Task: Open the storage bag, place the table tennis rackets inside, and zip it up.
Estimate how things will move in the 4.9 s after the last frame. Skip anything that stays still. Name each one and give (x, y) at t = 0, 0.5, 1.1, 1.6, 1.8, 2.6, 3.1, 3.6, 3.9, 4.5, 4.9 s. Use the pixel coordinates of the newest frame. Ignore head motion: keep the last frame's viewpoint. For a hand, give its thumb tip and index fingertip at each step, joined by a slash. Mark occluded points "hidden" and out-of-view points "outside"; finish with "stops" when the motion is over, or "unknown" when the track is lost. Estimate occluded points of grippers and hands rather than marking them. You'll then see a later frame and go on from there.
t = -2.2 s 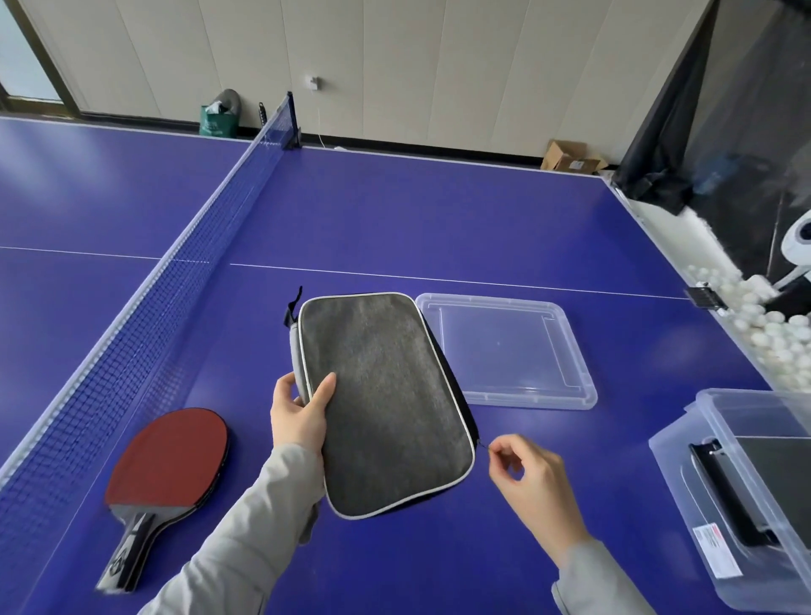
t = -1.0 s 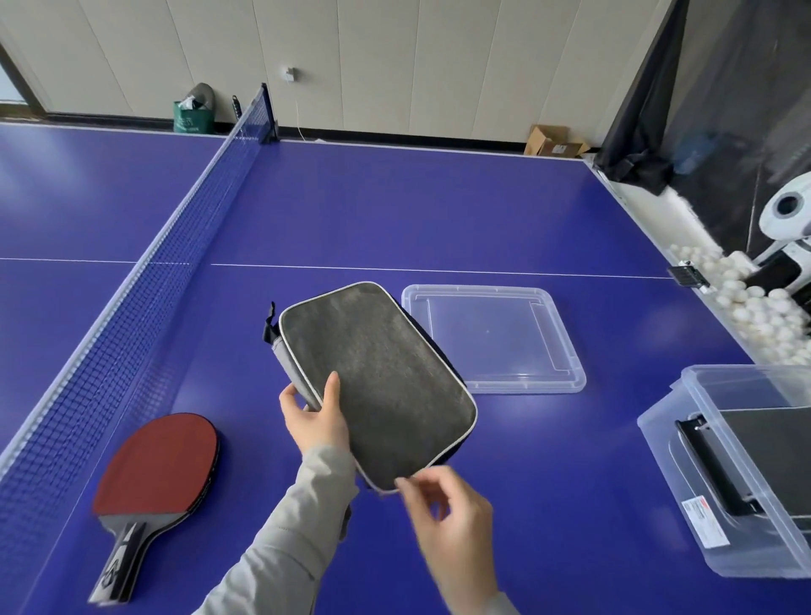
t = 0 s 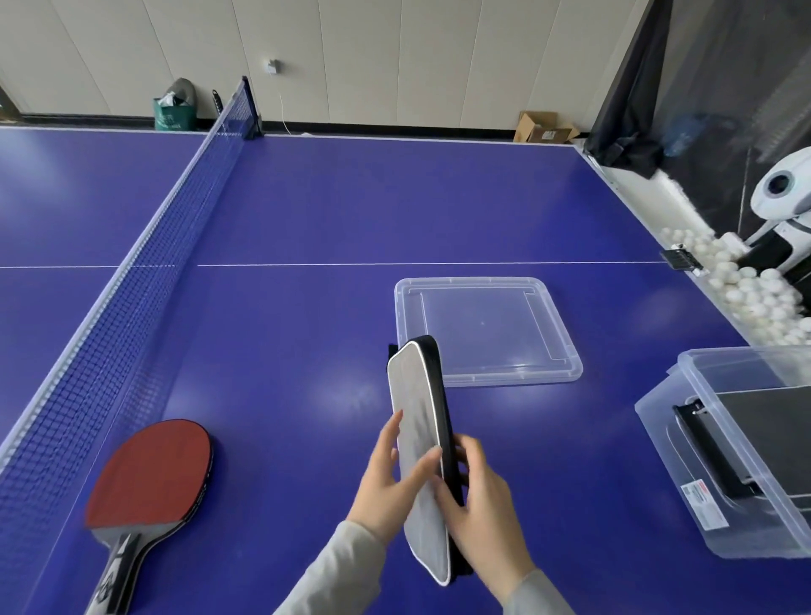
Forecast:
gray zippered racket bag: (426, 457) (410, 480) (406, 493) (407, 503) stops
red table tennis rackets: (146, 495) (146, 495) (146, 495) (146, 495) (146, 495) (146, 495) (146, 495) (148, 493) (146, 493) (154, 483) (286, 454)
left hand: (435, 448)/(404, 405) (419, 467)/(404, 423) (285, 502)/(292, 460) (287, 506)/(291, 472) (294, 507)/(288, 469) (381, 540)/(354, 484) (276, 513)/(251, 500) (154, 578)/(112, 574) (144, 573)/(118, 576) (159, 563)/(134, 572) (283, 532)/(263, 537)
right hand: (427, 472)/(436, 446) (422, 484)/(411, 448) (531, 486)/(514, 457) (539, 518)/(527, 495) (535, 516)/(530, 487) (465, 520)/(468, 481) (466, 521)/(483, 470) (461, 512)/(477, 464) (463, 514)/(481, 464) (471, 511)/(492, 468) (504, 509)/(520, 467)

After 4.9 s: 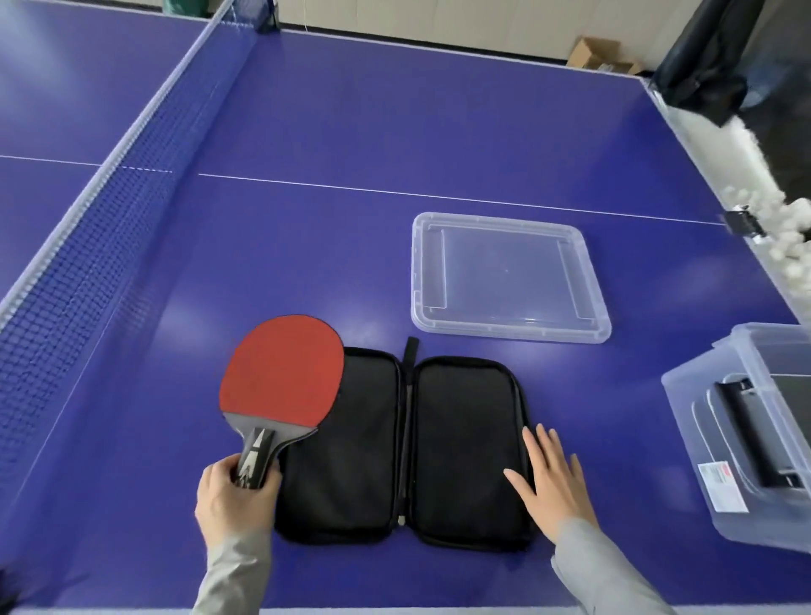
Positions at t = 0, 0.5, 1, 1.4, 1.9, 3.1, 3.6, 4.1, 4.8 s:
gray zippered racket bag: (405, 450) (405, 450) (405, 450) (405, 450) (405, 450) (475, 446) (482, 450) (473, 451) (483, 456)
red table tennis rackets: (280, 385) (481, 429) (507, 430) (515, 431) (537, 444) (537, 444) hidden hidden hidden
left hand: (274, 462)/(254, 465) (453, 497)/(426, 490) (479, 490)/(455, 489) (483, 491)/(460, 486) (467, 508)/(429, 478) (477, 553)/(474, 513) (448, 484)/(420, 456) (450, 426)/(417, 421) (469, 438)/(431, 416)
right hand: (507, 465)/(530, 426) (518, 477)/(529, 432) (517, 481)/(529, 434) (515, 482)/(527, 435) (520, 494)/(534, 443) (518, 463)/(520, 424) (527, 462)/(535, 443) (524, 467)/(537, 436) (535, 465)/(538, 431)

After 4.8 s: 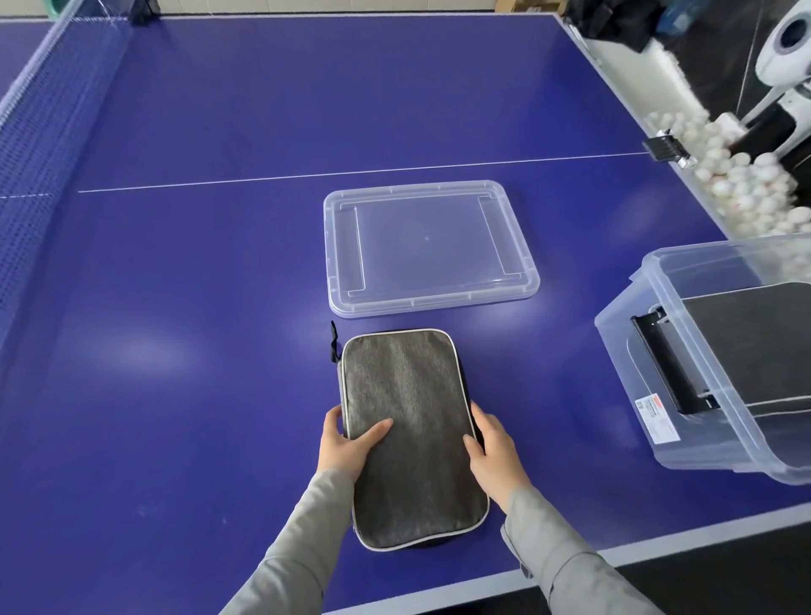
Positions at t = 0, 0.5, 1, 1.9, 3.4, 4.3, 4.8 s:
gray zippered racket bag: (411, 437) (399, 423) (345, 379) (347, 395) (338, 439) (327, 440) (296, 348)
left hand: (391, 421)/(354, 406) (371, 409)/(332, 409) (323, 385)/(291, 416) (316, 394)/(280, 417) (321, 436)/(310, 364) (317, 431)/(299, 362) (264, 363)/(231, 367)
right hand: (467, 435)/(469, 399) (476, 441)/(494, 409) (377, 494)/(409, 486) (462, 449)/(468, 464) (466, 341)/(463, 340) (405, 352)/(411, 313) (390, 403)/(435, 359)

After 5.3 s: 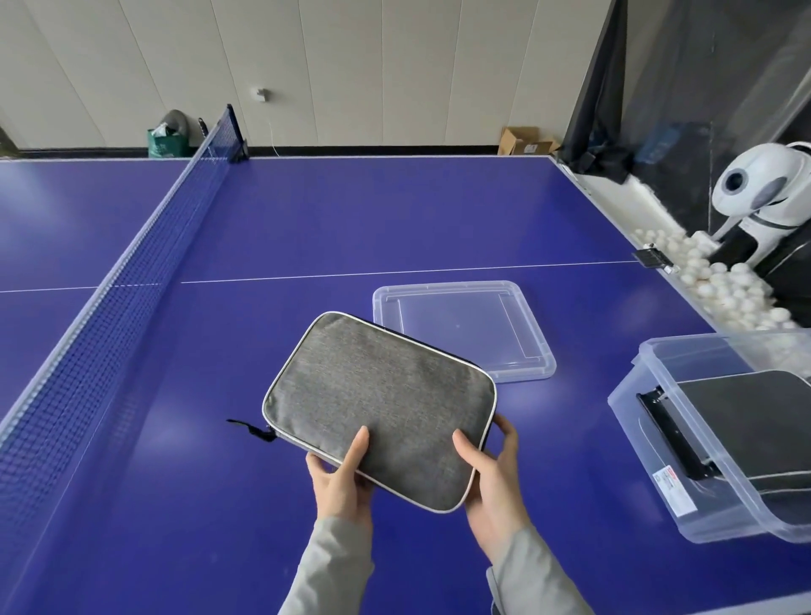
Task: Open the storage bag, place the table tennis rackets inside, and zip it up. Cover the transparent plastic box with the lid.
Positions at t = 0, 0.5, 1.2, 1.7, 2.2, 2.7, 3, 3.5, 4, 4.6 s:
gray zippered racket bag: (381, 408) (408, 408) (494, 411) (739, 427) outside (728, 414) (721, 425) (710, 417) (736, 410) (734, 408)
left hand: (369, 434)/(343, 430) (265, 398)/(282, 382) (420, 408)/(404, 364) (718, 426)/(662, 374) outside/(767, 383) (761, 429)/(689, 395) (738, 438)/(677, 407) (736, 439)/(671, 405) (772, 415)/(713, 372) (534, 365)/(490, 336)
right hand: (449, 437)/(478, 412) (487, 428)/(499, 392) (603, 427)/(611, 388) outside outside outside outside outside outside (655, 327)/(652, 302)

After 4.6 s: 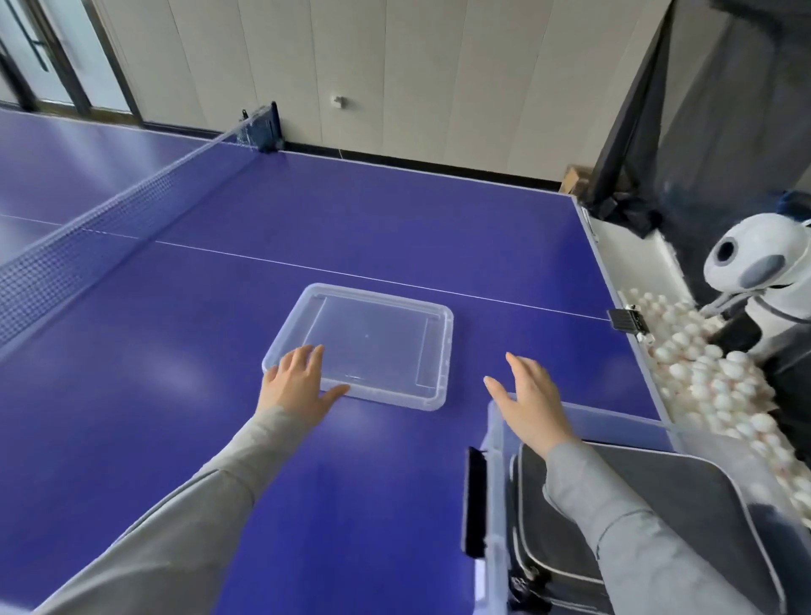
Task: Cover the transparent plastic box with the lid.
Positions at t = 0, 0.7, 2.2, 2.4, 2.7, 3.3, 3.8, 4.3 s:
transparent plastic lid: (364, 342) (364, 342) (451, 314) (521, 366) (628, 465) (646, 543) (644, 544) (632, 541)
left hand: (346, 380)/(319, 340) (289, 333)/(265, 322) (359, 310)/(329, 287) (423, 365)/(384, 334) (520, 470)/(464, 428) (541, 557)/(482, 499) (545, 551)/(484, 498) (524, 512)/(485, 518)
right hand: (490, 377)/(509, 351) (429, 355)/(454, 350) (555, 352)/(588, 339) (642, 412)/(676, 397) (777, 520)/(807, 501) outside (794, 605)/outside (776, 568)/outside

